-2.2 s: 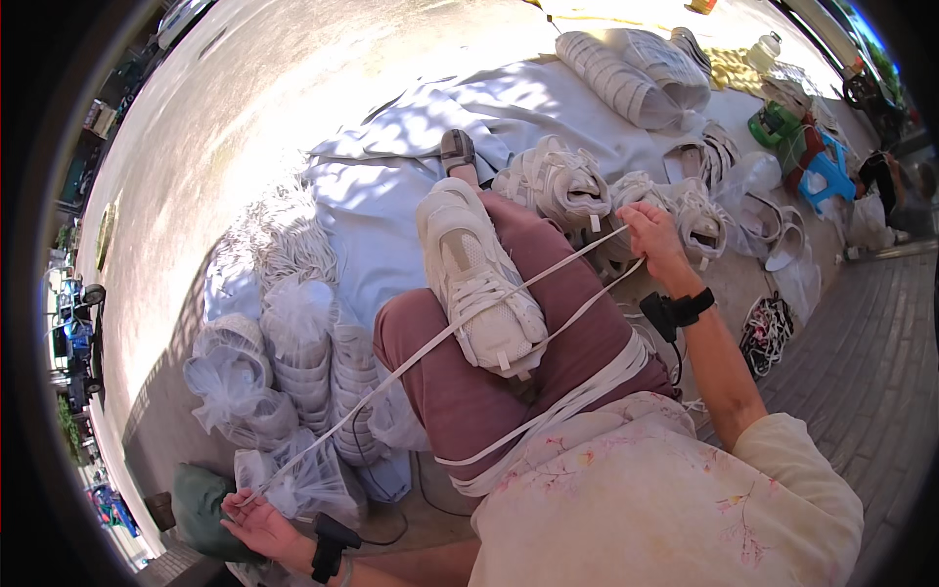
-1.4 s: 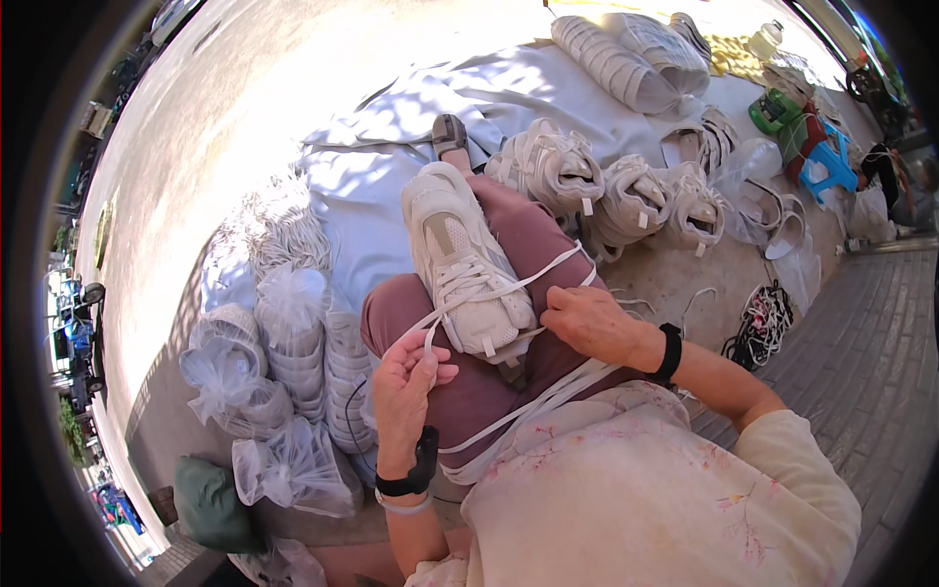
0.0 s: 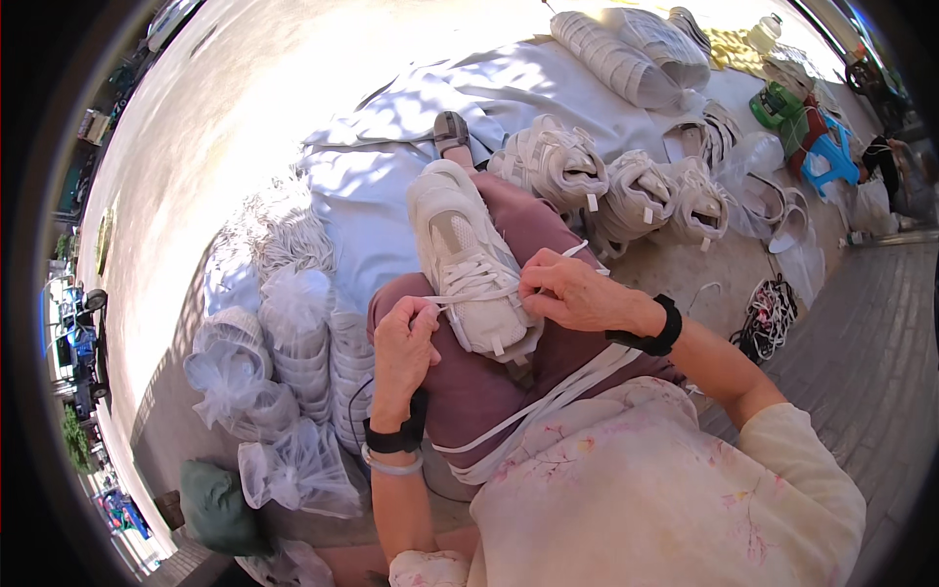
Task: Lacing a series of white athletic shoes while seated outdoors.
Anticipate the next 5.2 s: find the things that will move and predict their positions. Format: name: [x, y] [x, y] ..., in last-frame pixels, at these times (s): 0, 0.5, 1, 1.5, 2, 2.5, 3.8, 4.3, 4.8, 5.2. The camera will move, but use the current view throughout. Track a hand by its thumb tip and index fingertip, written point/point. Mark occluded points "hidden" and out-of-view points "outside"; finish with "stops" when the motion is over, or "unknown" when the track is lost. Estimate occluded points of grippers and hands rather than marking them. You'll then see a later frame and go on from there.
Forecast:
left hand: [432, 306]/[436, 316] [429, 306]/[435, 315] [432, 303]/[435, 312] [442, 310]/[435, 309] [454, 335]/[428, 306] [445, 326]/[439, 303] [453, 311]/[448, 299] [456, 308]/[451, 294] [577, 412]/[574, 405] [486, 353]/[486, 356]
right hand: [529, 303]/[529, 299] [535, 269]/[536, 267] [518, 281]/[518, 278] [510, 285]/[513, 268] [520, 314]/[518, 296] [513, 295]/[500, 274] [465, 304]/[468, 296] [469, 307]/[472, 295] [577, 391]/[574, 382] [539, 301]/[563, 299]

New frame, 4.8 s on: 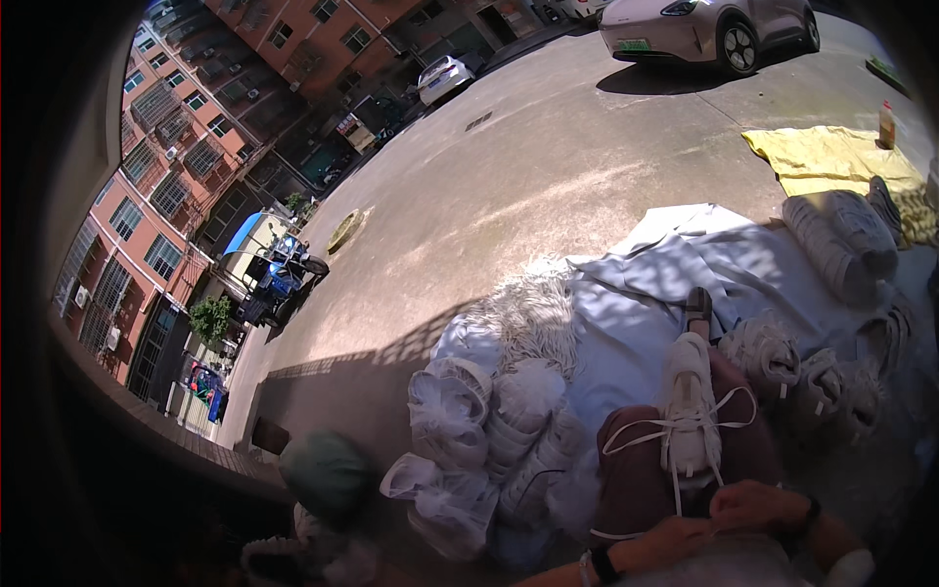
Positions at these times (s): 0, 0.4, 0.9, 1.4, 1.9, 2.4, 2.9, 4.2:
left hand: [704, 542]/[704, 536] [668, 471]/[666, 474] [663, 442]/[657, 442] [656, 449]/[657, 444] [663, 446]/[662, 443] [668, 443]/[667, 438] [669, 438]/[665, 434] [766, 547]/[773, 540]
right hand: [713, 522]/[714, 517] [720, 439]/[734, 442] [714, 456]/[709, 451] [725, 452]/[716, 450] [718, 448]/[713, 444] [688, 441]/[690, 434] [690, 448]/[691, 443] [696, 457]/[704, 444]

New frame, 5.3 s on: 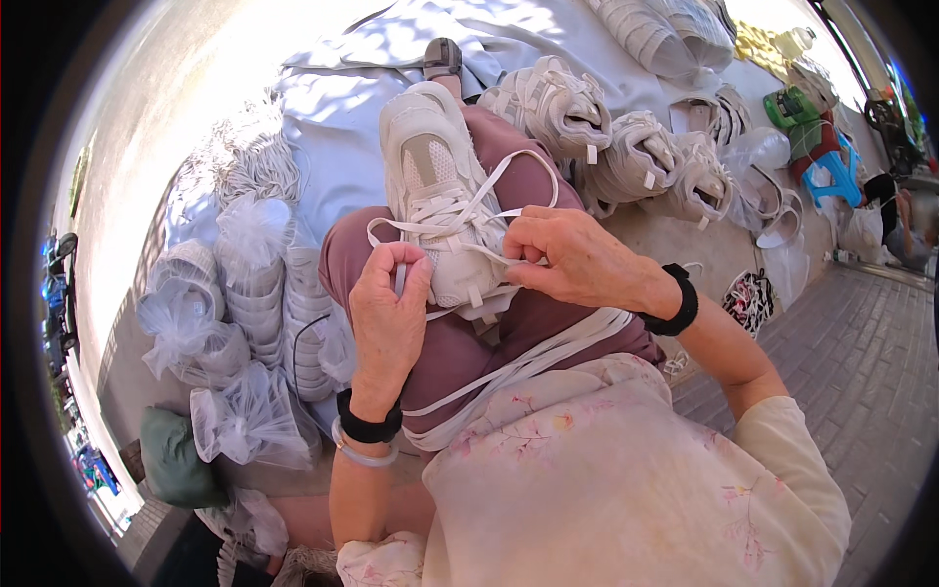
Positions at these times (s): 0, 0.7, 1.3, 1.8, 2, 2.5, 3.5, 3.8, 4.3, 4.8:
left hand: [426, 266]/[419, 258] [418, 254]/[412, 249] [418, 259]/[414, 249] [423, 256]/[418, 248] [429, 251]/[425, 244] [428, 254]/[427, 246] [439, 249]/[418, 264] [435, 243]/[410, 272] [429, 244]/[405, 271] [428, 246]/[409, 271]
right hand: [519, 271]/[528, 263] [488, 247]/[481, 233] [470, 250]/[472, 235] [473, 253]/[485, 243] [473, 251]/[484, 239] [477, 250]/[478, 237] [502, 280]/[490, 267] [497, 232]/[471, 211] [475, 240]/[475, 229] [478, 251]/[478, 240]

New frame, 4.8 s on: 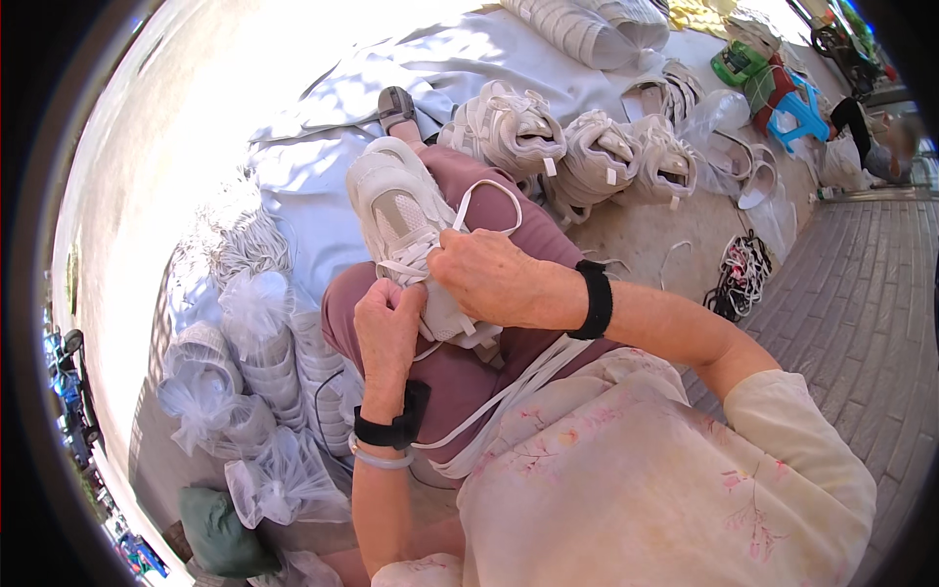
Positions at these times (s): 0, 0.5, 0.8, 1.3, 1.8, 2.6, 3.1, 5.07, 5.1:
left hand: [415, 287]/[403, 314] [415, 284]/[404, 309] [409, 285]/[398, 304] [411, 284]/[400, 302] [415, 284]/[404, 305] [414, 293]/[407, 300] [420, 291]/[418, 285] [215, 471]/[221, 462] [223, 450]/[229, 433]
right hand: [461, 282]/[458, 273] [458, 293]/[454, 278] [448, 298]/[439, 278] [447, 279]/[442, 269] [459, 288]/[450, 270] [456, 287]/[448, 274] [452, 285]/[448, 273] [505, 251]/[513, 245] [508, 246]/[514, 241]

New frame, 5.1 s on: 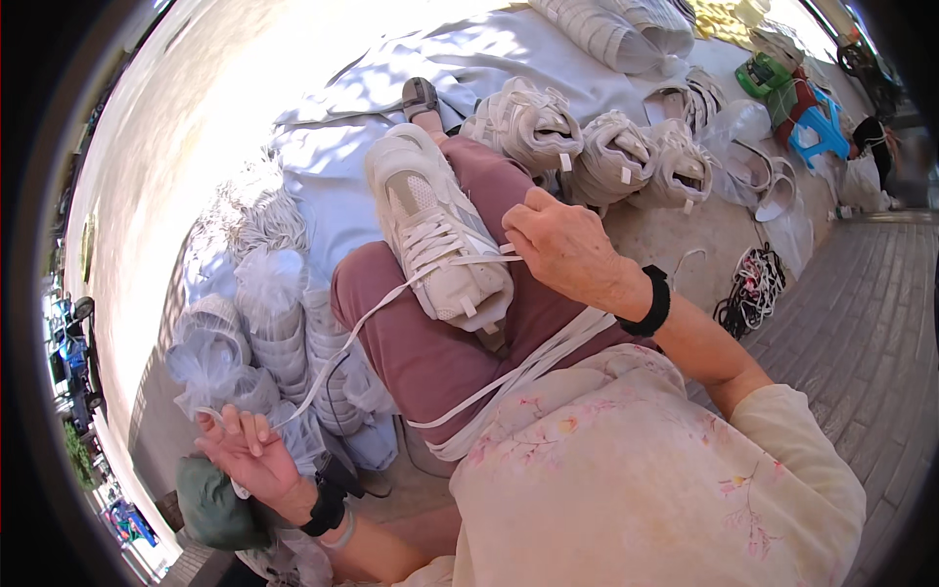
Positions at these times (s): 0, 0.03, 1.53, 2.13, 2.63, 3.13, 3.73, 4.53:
left hand: [212, 434]/[219, 425] [222, 413]/[230, 397] [405, 294]/[396, 297] [387, 315]/[381, 322] [368, 280]/[361, 278] [420, 287]/[416, 275] [418, 286]/[419, 276] [414, 285]/[411, 277]
right hand: [514, 239]/[522, 235] [517, 235]/[524, 230] [480, 235]/[483, 233] [479, 266]/[482, 256] [485, 270]/[487, 257] [483, 270]/[491, 263] [492, 271]/[494, 261] [475, 280]/[485, 270]

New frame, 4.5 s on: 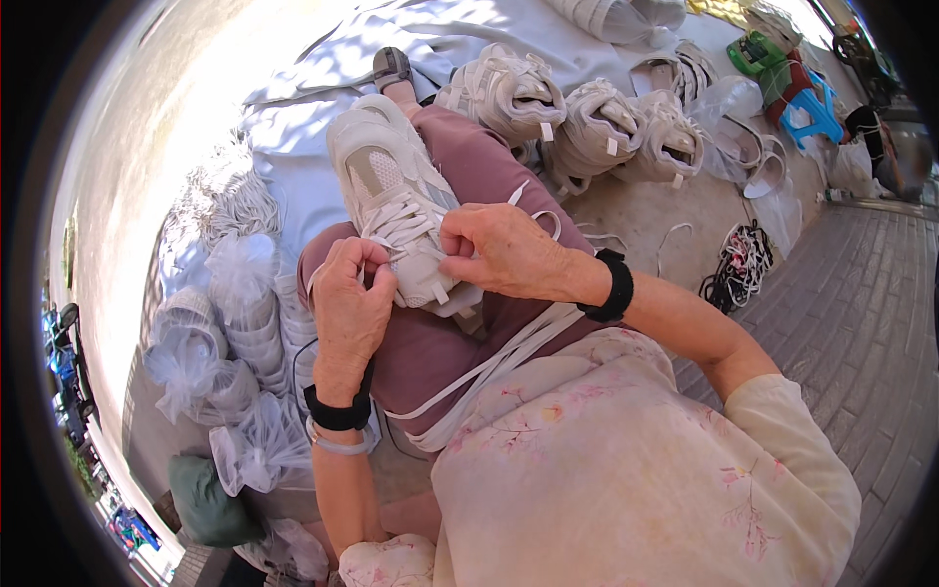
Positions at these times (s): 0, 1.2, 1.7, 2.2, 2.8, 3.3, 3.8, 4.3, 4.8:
left hand: [385, 267]/[381, 259] [398, 258]/[392, 252] [400, 273]/[403, 258] [180, 462]/[170, 454] [285, 341]/[285, 316] [387, 300]/[388, 296] [372, 288]/[370, 285] [366, 280]/[366, 282] [362, 273]/[368, 278]
right hand: [450, 260]/[461, 248] [440, 250]/[445, 240] [479, 250]/[473, 240] [487, 246]/[485, 231] [470, 237]/[471, 230] [463, 224]/[457, 216] [520, 225]/[522, 197] [550, 203]/[549, 210] [547, 250]/[550, 239]

